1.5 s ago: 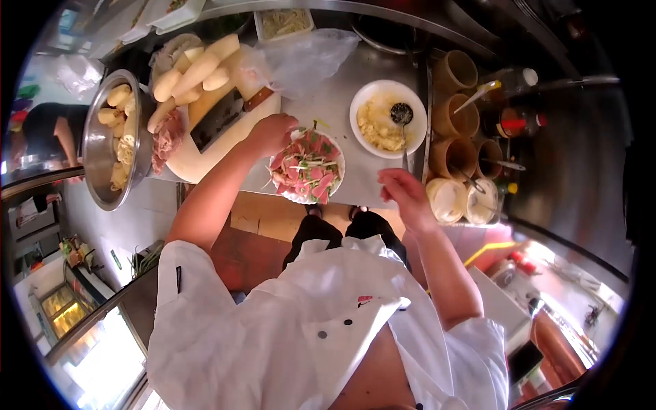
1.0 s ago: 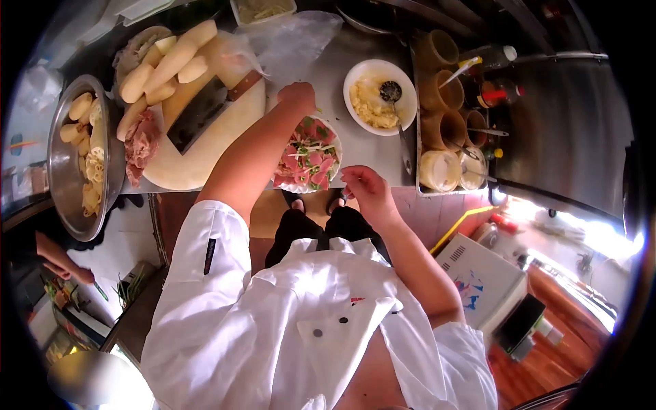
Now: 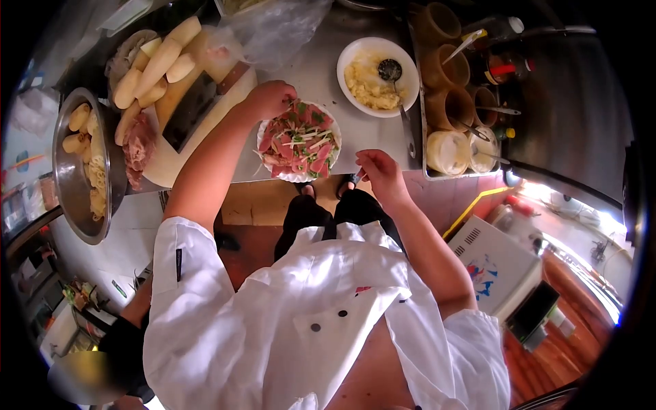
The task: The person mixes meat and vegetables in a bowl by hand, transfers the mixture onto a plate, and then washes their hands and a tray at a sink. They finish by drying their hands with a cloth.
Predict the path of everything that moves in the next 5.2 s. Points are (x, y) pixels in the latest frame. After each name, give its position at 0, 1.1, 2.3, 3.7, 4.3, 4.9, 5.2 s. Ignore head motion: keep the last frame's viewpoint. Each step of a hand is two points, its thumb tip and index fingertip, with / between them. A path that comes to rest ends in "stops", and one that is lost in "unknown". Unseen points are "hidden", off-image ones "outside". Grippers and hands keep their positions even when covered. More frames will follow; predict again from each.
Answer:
pink meat slice: (292, 108) (312, 114) (301, 114) stops
left hand: (286, 102)/(292, 99) (298, 116)/(298, 108) (284, 133)/(279, 129) (292, 182)/(288, 179) (274, 156)/(269, 153) (277, 161)/(270, 148) (273, 160)/(264, 144)
right hand: (362, 158)/(358, 158) (359, 161)/(354, 161) (349, 161)/(346, 162) (318, 169)/(326, 168) (320, 175)/(319, 170) (323, 172)/(325, 168) (335, 162)/(340, 149)

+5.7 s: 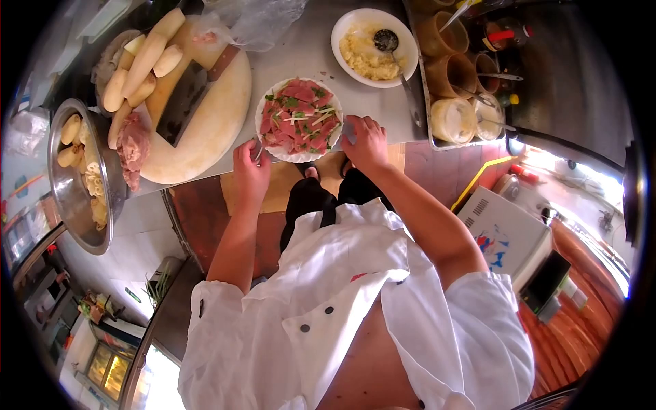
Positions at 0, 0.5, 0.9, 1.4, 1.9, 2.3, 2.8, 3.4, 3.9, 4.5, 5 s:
left hand: (265, 152)/(255, 143) (267, 155)/(259, 144) (259, 160)/(253, 154) (257, 159)/(253, 160) (285, 126)/(283, 123) (263, 164)/(261, 151) (299, 274)/(298, 274) (426, 272)/(426, 269) (450, 285)/(449, 282) (468, 222)/(468, 220) (475, 326)/(474, 328)
right hand: (346, 136)/(348, 120) (341, 142)/(340, 126) (347, 133)/(344, 126) (336, 138)/(336, 129) (359, 142)/(361, 130) (372, 150)/(373, 140) (331, 184)/(322, 174) (350, 244)/(340, 236) (353, 286)/(344, 280) (427, 334)/(424, 333) (429, 332)/(423, 331)

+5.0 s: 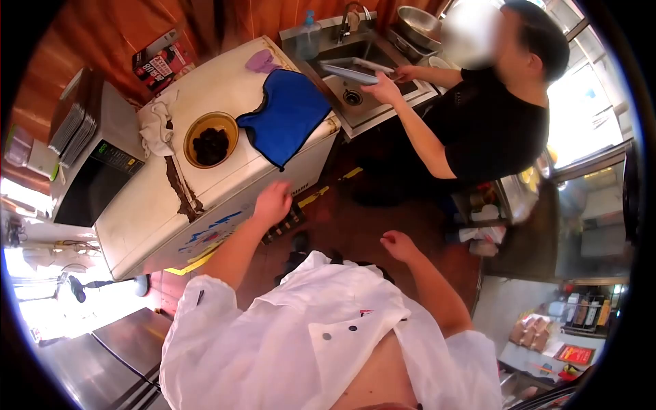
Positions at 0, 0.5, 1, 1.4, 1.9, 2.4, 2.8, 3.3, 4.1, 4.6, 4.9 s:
blue cloth with black trim: (286, 116) (286, 107) (284, 88) (282, 99) (276, 111) (276, 111) (276, 111) (276, 111) (276, 111) (278, 108) (247, 90)
left hand: (288, 194)/(289, 188) (292, 142)/(291, 131) (266, 98)/(263, 100) (288, 127)/(285, 111) (284, 145)/(283, 131) (283, 146)/(282, 131) (283, 146)/(282, 131) (283, 147)/(281, 132) (283, 146)/(282, 133) (288, 138)/(281, 123) (264, 93)/(244, 90)
right hand: (382, 241)/(385, 238) (386, 247)/(390, 246) (394, 247)/(397, 246) (464, 225)/(441, 203) (465, 247)/(448, 235) (443, 330)/(433, 330) (454, 294)/(446, 293) (443, 311)/(436, 312) (437, 292)/(431, 293) (396, 154)/(390, 155) (351, 75)/(347, 81)

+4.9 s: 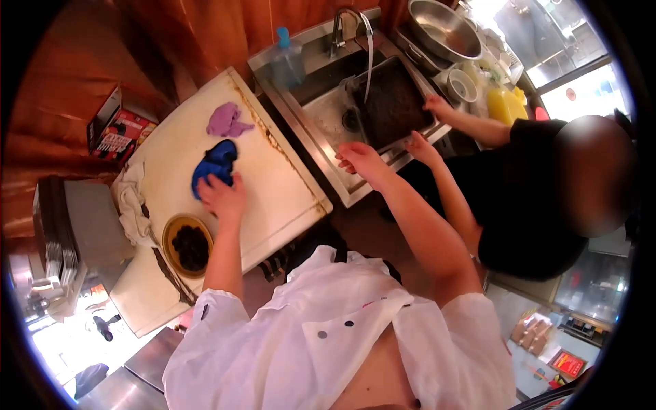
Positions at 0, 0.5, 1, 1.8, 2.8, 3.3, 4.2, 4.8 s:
blue cloth with black trim: (214, 167) (218, 143) stops
left hand: (234, 176)/(209, 175) (351, 80)/(350, 76) (381, 62)/(384, 67) (312, 46)/(318, 50) (322, 32)/(329, 54) (321, 55)/(332, 58) (350, 66)/(355, 59) (331, 49)/(349, 53)
right hand: (343, 148)/(339, 152) (373, 58)/(367, 57) (376, 51)/(370, 58) (367, 60)/(361, 68) (328, 33)/(321, 45) (322, 52)/(325, 55) (346, 64)/(338, 64) (320, 55)/(333, 54)

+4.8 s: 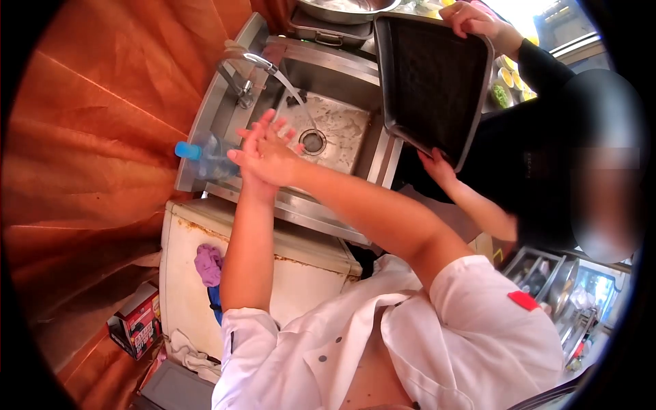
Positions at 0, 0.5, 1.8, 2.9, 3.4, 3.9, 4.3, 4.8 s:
left hand: (246, 132)/(268, 116) (273, 119)/(286, 106) (280, 91)/(292, 92) (300, 77)/(289, 83) (279, 92)/(279, 91) (268, 81)/(272, 75) (269, 96)/(277, 90) (254, 91)/(261, 88)
right hand: (241, 149)/(251, 128) (272, 125)/(277, 114) (282, 83)/(276, 90) (283, 80)/(270, 92) (282, 87)/(273, 100) (280, 71)/(264, 82) (274, 70)/(270, 85) (298, 83)/(291, 97)

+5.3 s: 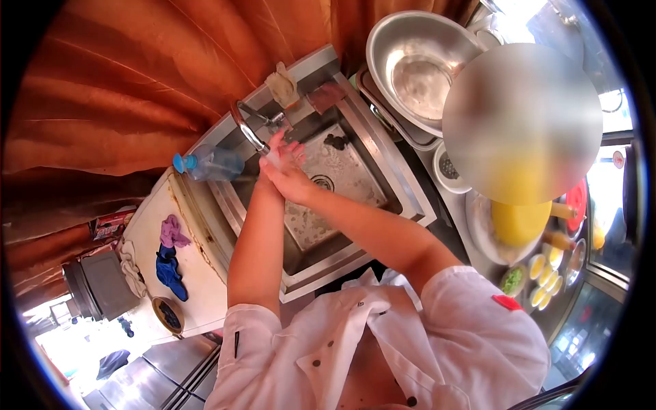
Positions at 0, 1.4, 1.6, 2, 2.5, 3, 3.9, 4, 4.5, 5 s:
white towel: (131, 270) (131, 270) (131, 270) (131, 270) (129, 265) (106, 332) outside outside outside outside
left hand: (276, 133)/(287, 135) (274, 202)/(280, 187) (312, 244)/(313, 229) (252, 268)/(255, 256) (139, 278)/(139, 278) (122, 351)/(120, 339) (319, 398)/(312, 390) outside outside outside
right hand: (263, 162)/(268, 148) (285, 112)/(278, 122) (330, 193)/(332, 192) (335, 217)/(327, 203) (333, 248)/(336, 230) (147, 335)/(122, 294) outside outside outside outside

